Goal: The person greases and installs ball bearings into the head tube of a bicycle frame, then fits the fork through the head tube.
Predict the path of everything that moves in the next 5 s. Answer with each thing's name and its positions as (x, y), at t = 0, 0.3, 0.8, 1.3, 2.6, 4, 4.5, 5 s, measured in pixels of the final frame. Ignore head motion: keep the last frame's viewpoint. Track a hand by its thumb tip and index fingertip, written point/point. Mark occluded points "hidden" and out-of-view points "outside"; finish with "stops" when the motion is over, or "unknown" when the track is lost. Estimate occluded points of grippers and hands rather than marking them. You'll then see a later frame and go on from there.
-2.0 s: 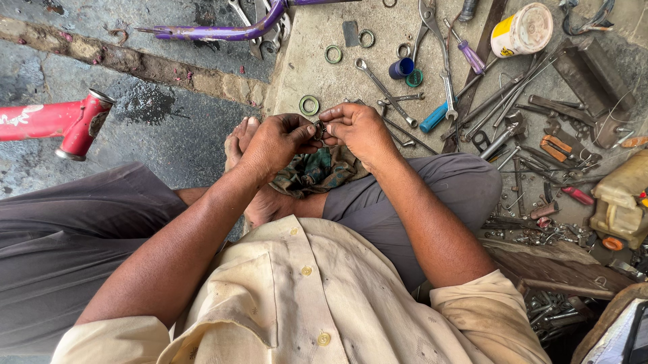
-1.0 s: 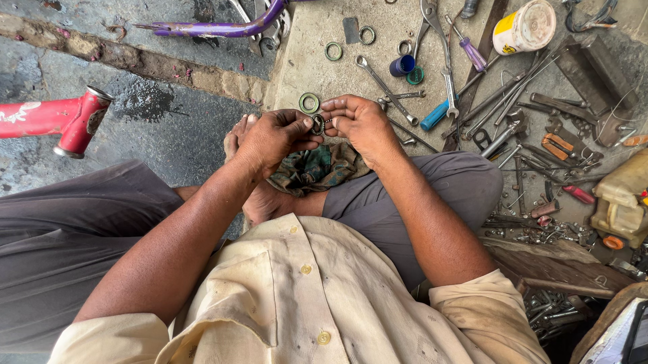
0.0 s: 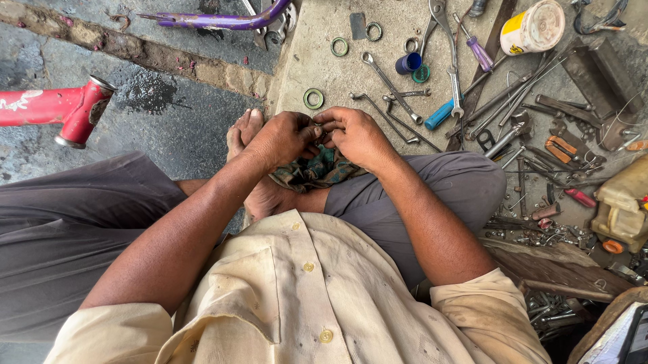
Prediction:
left hand: (318, 129)/(316, 134) (316, 128)/(315, 133) (304, 116)/(314, 122) (304, 115)/(313, 121) (307, 112)/(320, 118) (308, 115)/(320, 121) (307, 112)/(320, 121) (302, 108)/(315, 116)
right hand: (334, 132)/(315, 119) (334, 129)/(317, 119) (327, 122)/(320, 112) (326, 123)/(321, 111) (325, 114)/(321, 116) (314, 124)/(317, 112) (314, 131)/(312, 104) (330, 118)/(320, 102)

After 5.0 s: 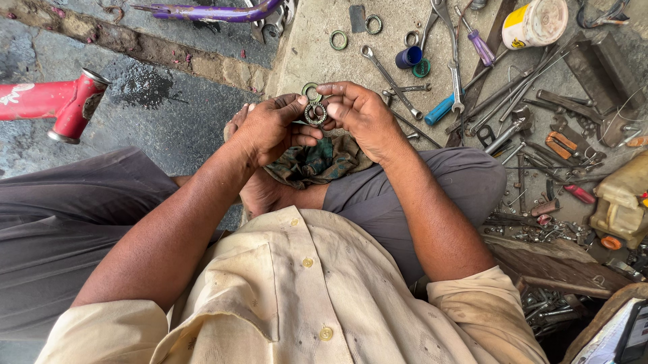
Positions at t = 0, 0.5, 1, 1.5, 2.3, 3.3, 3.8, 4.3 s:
caged ball bearing ring: (315, 113) (317, 115) (319, 121) (318, 122) (316, 114) (311, 106) (307, 108) (314, 72)
left hand: (301, 97)/(314, 106) (304, 99)/(315, 107) (308, 105)/(319, 111) (308, 109)/(320, 113) (303, 97)/(315, 109) (302, 93)/(304, 97) (299, 94)/(302, 99) (316, 60)/(314, 70)
right hand: (330, 108)/(319, 92) (332, 105)/(322, 93) (320, 108)/(320, 102) (313, 113)/(316, 104) (325, 113)/(319, 91) (426, 53)/(422, 40) (442, 53)/(436, 36) (408, 77)/(420, 61)

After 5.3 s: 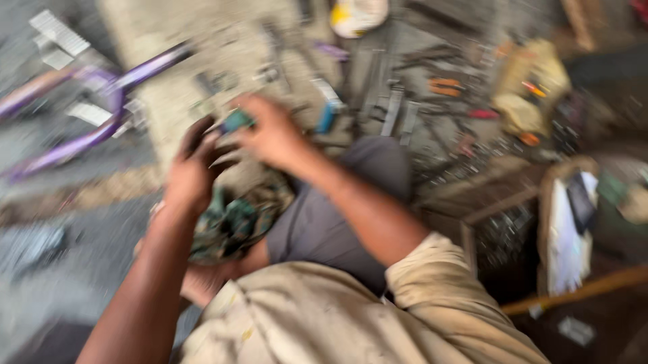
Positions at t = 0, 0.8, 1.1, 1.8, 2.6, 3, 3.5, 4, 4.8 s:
small blue container: (219, 131) (279, 167) (270, 152) outside outside stops
green cap: (238, 121) (299, 170) (296, 148) outside outside stops
camouflage rag: (239, 217) (239, 217) (239, 217) (256, 181) (243, 151) (231, 169) (232, 190) (227, 197) (244, 202)
left hand: (210, 139)/(211, 120) (246, 167)/(246, 154) (250, 163)/(244, 150) (247, 209)/(248, 194) (223, 134)/(232, 132) (229, 162)/(244, 165) (227, 162)/(232, 164) (225, 174)/(222, 184) (237, 170)/(251, 173)
right hand: (237, 133)/(234, 105) (262, 164)/(268, 169) (263, 164)/(266, 141) outside (263, 152)/(248, 130) (250, 186)/(243, 185) (388, 179)/(413, 146) (493, 157)/(531, 107) (300, 153)/(320, 92)

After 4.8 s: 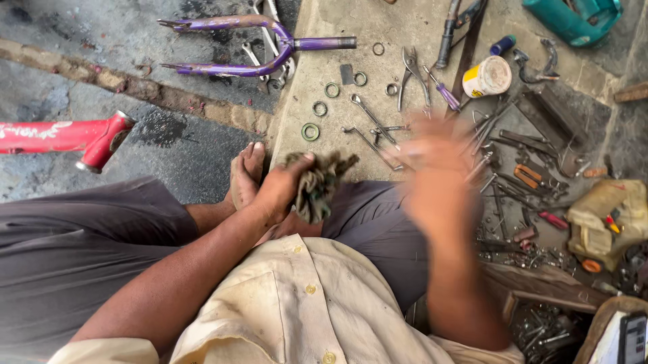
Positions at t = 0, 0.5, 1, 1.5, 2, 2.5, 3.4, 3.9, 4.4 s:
steel bearing cup ring: (359, 78) (359, 78) (359, 78) (359, 78) (359, 78) (352, 77) (345, 121) (367, 108) (347, 123)
camouflage rag: (317, 184) (302, 179) (303, 185) (318, 193) (472, 116) (456, 132) stops
left hand: (306, 157)/(314, 164) (299, 162)/(306, 171) (299, 166)/(309, 172) (311, 169)/(322, 180) (300, 176)/(302, 180) (295, 175)/(295, 178) stops
right hand: (379, 164)/(414, 122) (310, 197)/(309, 189) (306, 201)/(300, 185) (326, 194)/(317, 179) (408, 111)/(409, 96) (352, 92)/(349, 68) (354, 129)/(344, 107) (385, 108)/(364, 96) (334, 135)/(338, 116)

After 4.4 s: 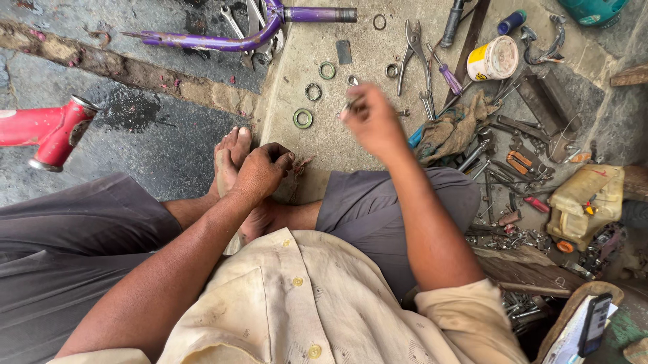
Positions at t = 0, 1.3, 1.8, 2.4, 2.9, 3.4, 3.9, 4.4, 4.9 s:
caged ball bearing ring: (314, 92) (314, 92) (314, 92) (312, 93) (320, 82) (374, 94) (421, 88) (433, 112) outside
greased metal bearing race: (327, 71) (311, 87) (309, 93) (310, 90) (317, 80) (373, 91) (425, 85) (442, 108) outside
steel bearing cup ring: (353, 105) (346, 122) stops
purple bicycle fork: (277, 15) (277, 15) (277, 15) (277, 15) (277, 15) (277, 15) (277, 15) outside (330, 7)
left hand: (292, 156)/(287, 157) (284, 157)/(281, 158) (287, 156)/(282, 156) (287, 156)/(283, 157) (286, 152)/(282, 152) (294, 147)/(290, 146) (294, 129)/(287, 129) (290, 21)/(282, 6) (329, 41)/(316, 29)
right hand: (339, 117)/(346, 97) (311, 96)/(318, 92) (308, 107)/(311, 93) (308, 104)/(315, 88) (313, 89)/(317, 72) (382, 107)/(378, 87) (444, 102)/(428, 77) (444, 122)/(452, 109) (587, 25)/outside

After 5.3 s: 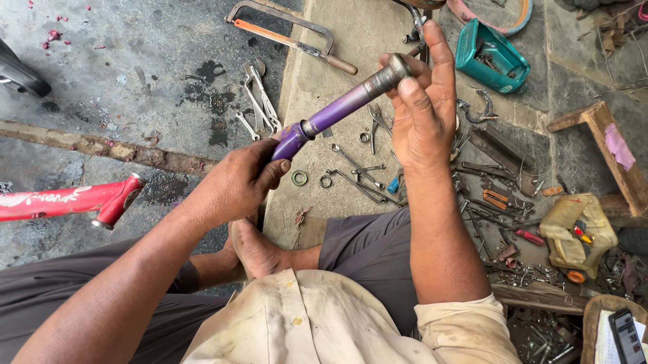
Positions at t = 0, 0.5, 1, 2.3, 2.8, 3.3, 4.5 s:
caged ball bearing ring: (399, 68) (309, 133) (308, 134) (242, 89) (250, 132) (284, 84) (176, 2)
greased metal bearing race: (402, 66) (315, 129) (313, 129) (245, 82) (259, 116) (297, 63) (181, 0)
purple bicycle fork: (289, 142) (303, 143) (310, 142) (251, 106) (267, 122) (298, 54) (195, 17)
red bicycle frame: (66, 200) (66, 200) (66, 200) (66, 200) (66, 200) (66, 200) outside
left hand: (287, 164)/(284, 146) (297, 169)/(291, 171) (300, 161)/(300, 162) (254, 137)/(245, 113) (257, 183)/(253, 154) (94, 167)/(101, 143) (127, 150)/(81, 131)
right hand: (404, 87)/(430, 34) (335, 146)/(326, 93) (326, 135)/(310, 115) (457, 180)/(478, 180) (378, 134)/(380, 89) (265, 121)/(268, 107) (178, 37)/(185, 38)

